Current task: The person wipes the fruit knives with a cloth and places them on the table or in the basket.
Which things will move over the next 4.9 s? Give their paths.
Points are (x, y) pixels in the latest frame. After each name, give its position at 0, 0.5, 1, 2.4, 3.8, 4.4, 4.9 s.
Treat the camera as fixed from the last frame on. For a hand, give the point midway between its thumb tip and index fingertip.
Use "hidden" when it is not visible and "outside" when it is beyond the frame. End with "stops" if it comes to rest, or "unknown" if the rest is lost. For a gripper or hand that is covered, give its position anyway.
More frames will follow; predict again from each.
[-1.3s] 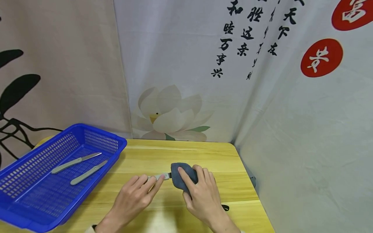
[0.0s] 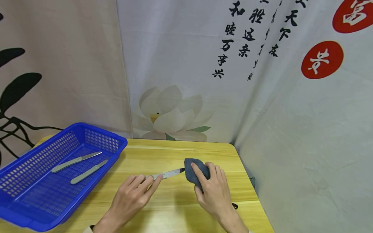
dark blue-grey cloth: (198, 172) (179, 179) (188, 175) (183, 176) (180, 178) (193, 175) (192, 174)
right hand: (191, 174) (172, 180) (182, 176) (177, 178) (174, 181) (187, 176) (185, 176)

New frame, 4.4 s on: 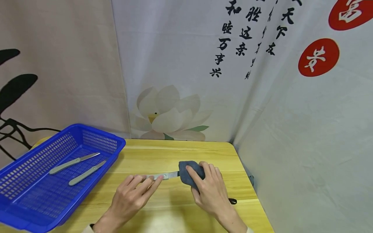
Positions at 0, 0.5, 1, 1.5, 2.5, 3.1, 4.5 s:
dark blue-grey cloth: (192, 174) (191, 173) (178, 176) (191, 174) (180, 177) (196, 174) (179, 176)
right hand: (186, 175) (184, 175) (172, 178) (186, 175) (174, 178) (190, 174) (171, 178)

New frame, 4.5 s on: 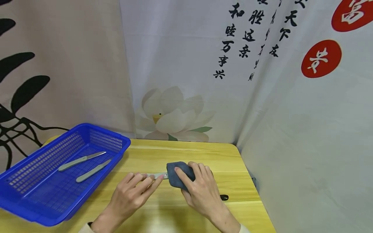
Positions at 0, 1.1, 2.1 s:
fruit knife with pale green handle: (161, 176) (97, 156) (70, 169)
dark blue-grey cloth: (181, 175) (192, 177) (218, 187)
left hand: (154, 178) (83, 163) (79, 163)
right hand: (174, 177) (185, 178) (210, 181)

